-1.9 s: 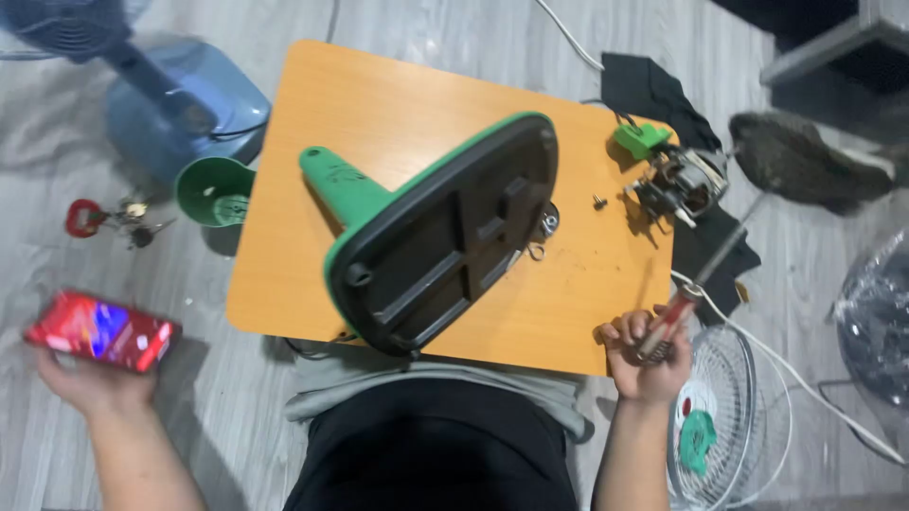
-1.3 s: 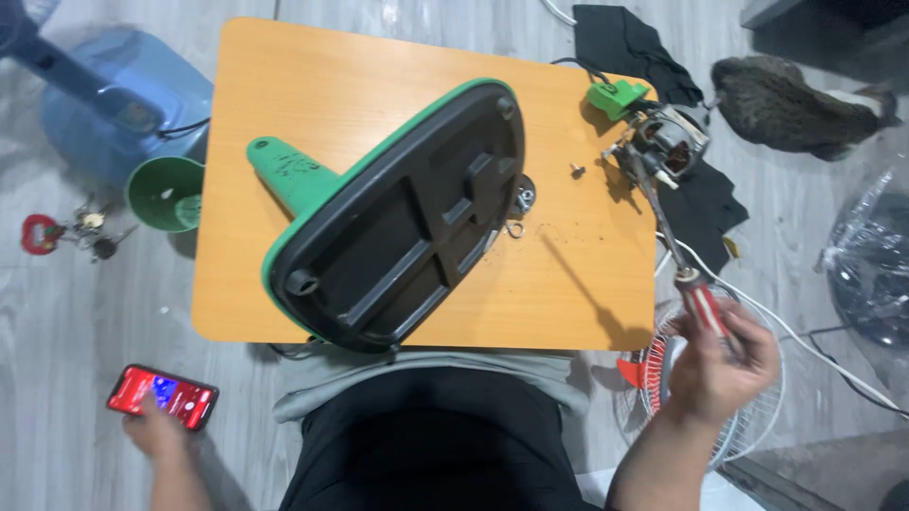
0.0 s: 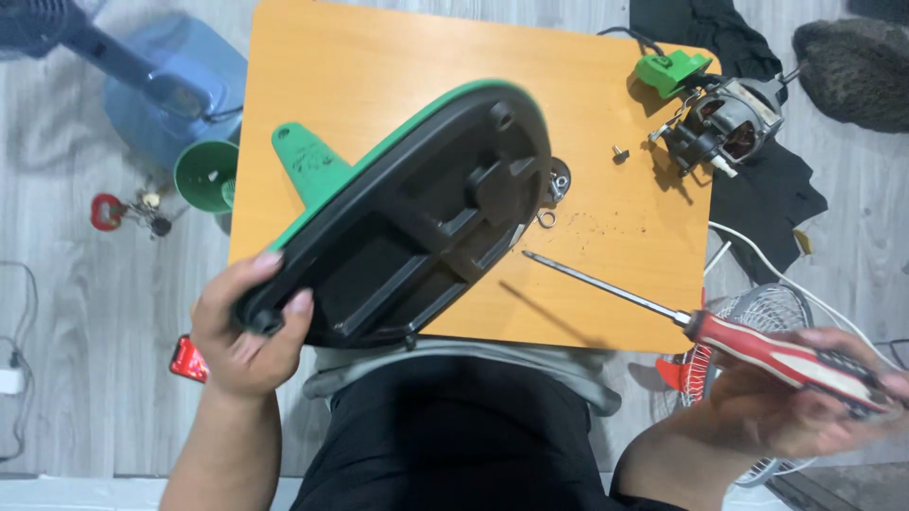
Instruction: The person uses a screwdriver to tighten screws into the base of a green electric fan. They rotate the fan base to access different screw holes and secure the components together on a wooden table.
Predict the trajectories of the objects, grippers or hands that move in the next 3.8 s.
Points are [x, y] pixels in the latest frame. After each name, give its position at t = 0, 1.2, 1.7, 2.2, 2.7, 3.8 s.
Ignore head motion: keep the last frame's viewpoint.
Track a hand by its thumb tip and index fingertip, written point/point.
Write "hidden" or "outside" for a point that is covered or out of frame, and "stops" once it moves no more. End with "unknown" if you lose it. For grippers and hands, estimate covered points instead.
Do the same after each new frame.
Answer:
green fan base with black underside: [395, 220] [409, 280] [390, 259] [389, 258] [391, 259] [399, 255]
screwdriver with flag-pattern handle: [696, 325] [710, 378] [696, 335] [677, 317] [667, 313] [670, 299]
left hand: [298, 298]/[267, 265] [286, 352]/[242, 338] [275, 323]/[235, 294] [274, 322]/[234, 288] [275, 325]/[236, 291] [304, 324]/[274, 280]
right hand: [829, 409]/[891, 378] [782, 385]/[783, 438] [804, 379]/[802, 452] [786, 358]/[773, 422] [774, 339]/[767, 414] [747, 425]/[863, 413]

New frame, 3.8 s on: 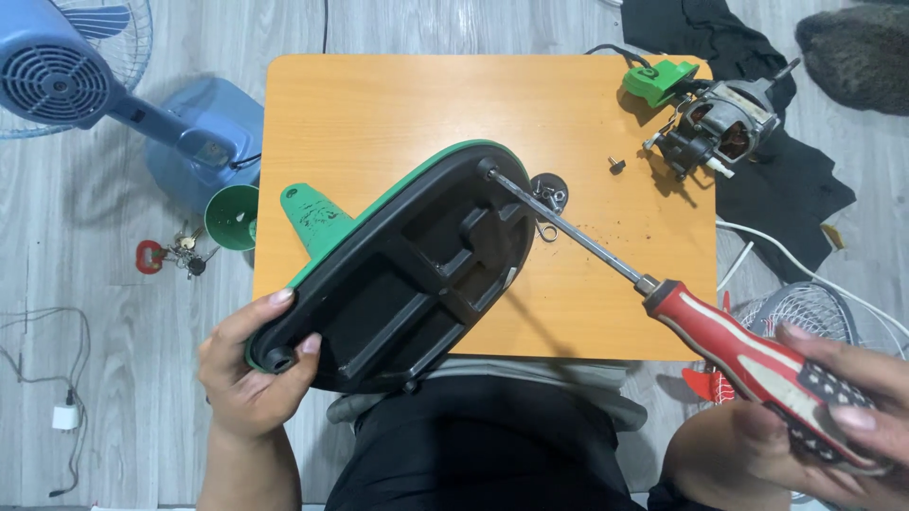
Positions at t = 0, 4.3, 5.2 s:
green fan base with black underside: [401, 273] [429, 201] [415, 197]
screwdriver with flag-pattern handle: [655, 294] [695, 510] [646, 481]
left hand: [311, 340]/[282, 300] [381, 127]/[379, 139] [361, 167]/[351, 149]
right hand: [741, 413]/[848, 392] outside/[904, 506] [784, 495]/[746, 493]

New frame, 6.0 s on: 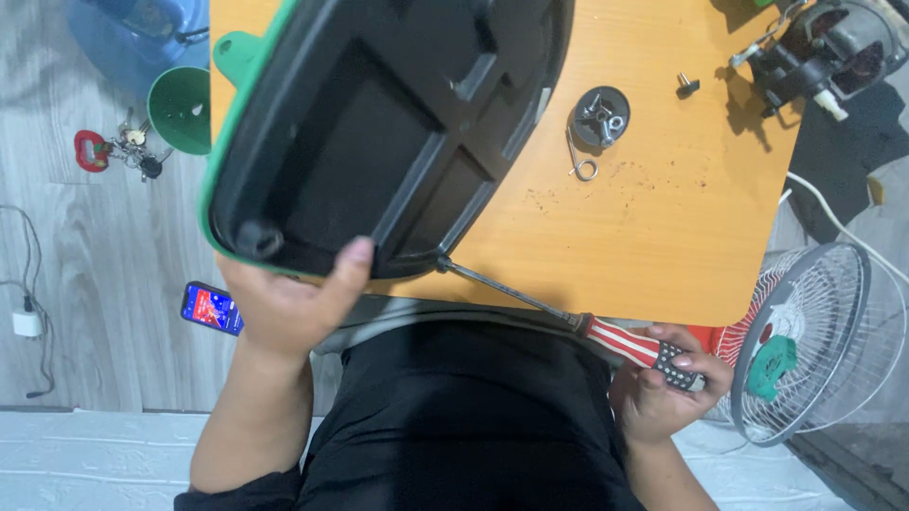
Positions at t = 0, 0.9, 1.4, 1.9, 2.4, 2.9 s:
green fan base with black underside: [391, 106] [367, 108] [373, 96] [394, 92] [410, 85] [434, 45]
screwdriver with flag-pattern handle: [582, 324] [571, 326] [568, 322] [565, 328] [570, 327] [592, 297]
left hand: [353, 247]/[284, 189] [438, 265]/[431, 244] [431, 251]/[433, 225] [429, 252]/[436, 226] [430, 251]/[440, 223] [439, 251]/[445, 213]
right hand: [650, 381]/[685, 364] [636, 390]/[710, 379] [638, 391]/[691, 379] [628, 408]/[682, 406] [639, 408]/[700, 375] [661, 349]/[714, 333]

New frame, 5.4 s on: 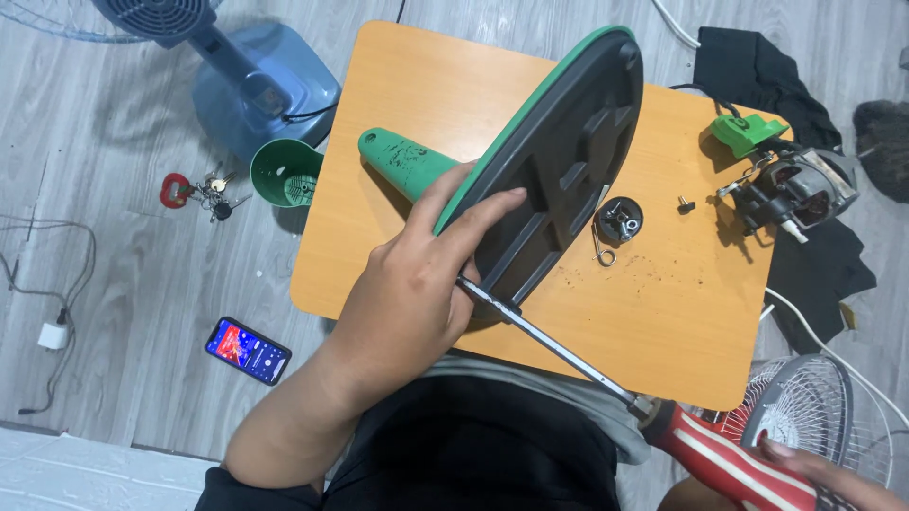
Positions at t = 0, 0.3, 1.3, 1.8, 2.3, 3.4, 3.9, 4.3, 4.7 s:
green fan base with black underside: [540, 177] [553, 180] [561, 182] [587, 188] [482, 234] [432, 210] stops
screwdriver with flag-pattern handle: [649, 412] [637, 402] [616, 429] [623, 438] [763, 323] [757, 321] [847, 369] [871, 400] [844, 466]
screw with black rubber foot: [686, 206] [686, 206] [686, 206] [686, 206] [686, 206] [686, 206] [686, 206] [658, 253] [623, 313]
left hand: [445, 277]/[512, 194] [441, 279]/[510, 193] [446, 281]/[500, 203] [461, 301]/[489, 241] [409, 337]/[371, 327] [381, 355]/[348, 373] [681, 248]/[689, 226] [670, 214]/[659, 218] [607, 333]/[623, 306]
right hand: [875, 504]/[841, 463] [801, 455]/[743, 439] outside/[703, 478] outside/[723, 457] [821, 392]/[827, 362] [796, 394]/[797, 363] [902, 463]/[887, 419] outside outside

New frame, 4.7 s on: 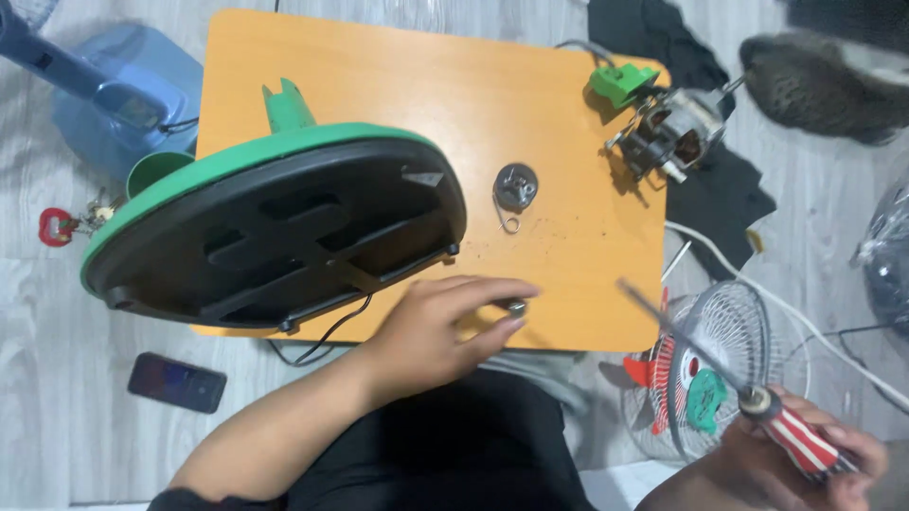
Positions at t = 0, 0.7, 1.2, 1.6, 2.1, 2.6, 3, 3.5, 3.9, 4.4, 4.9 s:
screwdriver with flag-pattern handle: [756, 402] [647, 451] [637, 439] [634, 444] [673, 449] [663, 482] [641, 425] [578, 357] [565, 353] [577, 372] [537, 361]
screw with black rubber foot: [516, 307] [392, 373] [402, 355] [402, 361] [374, 361] [391, 366] [393, 356] [365, 360] [364, 352] [363, 365] [351, 379]
left hand: [514, 323]/[528, 293] [418, 386]/[415, 357] [422, 366]/[419, 341] [416, 370]/[422, 349] [406, 382]/[411, 352] [403, 388]/[419, 356] [407, 370]/[421, 342] [395, 363]/[395, 341] [399, 373]/[381, 339] [389, 383]/[363, 373] [378, 408]/[356, 377]
right hand: [839, 482]/[838, 447] [760, 503]/[745, 462] [748, 508]/[732, 460] [736, 509]/[735, 484] [830, 499]/[796, 460] [817, 507]/[806, 480] [787, 463]/[737, 422] [666, 368]/[667, 338] [641, 360]/[634, 334] [647, 391]/[668, 365] [593, 365]/[596, 346]

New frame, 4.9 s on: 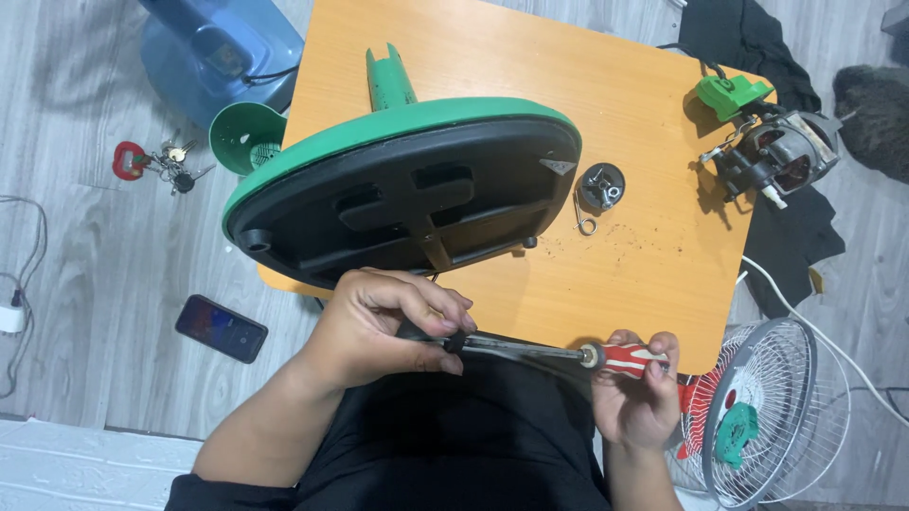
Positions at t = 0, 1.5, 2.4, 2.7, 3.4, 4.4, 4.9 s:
green fan base with black underside: [405, 192] [405, 192] [444, 206] [446, 231] [428, 254] [427, 267] [417, 275]
screwdriver with flag-pattern handle: [591, 355] [612, 342] [671, 297] [656, 273] [638, 254] [639, 256] [644, 276]
screw with black rubber foot: [453, 341] [535, 315] [615, 203] [581, 167] [538, 136] [535, 135] hidden
left hand: [452, 375]/[438, 341] [518, 355]/[505, 279] [456, 155]/[415, 79] [453, 173]/[412, 135] [460, 185]/[524, 84] [513, 157]/[506, 115] [519, 172]/[517, 148]
right hand: [650, 367]/[657, 349] [652, 352]/[650, 334] [707, 326]/[705, 309] [698, 309]/[700, 294] [686, 293]/[694, 286] [691, 297]/[702, 284] [711, 325]/[736, 312]

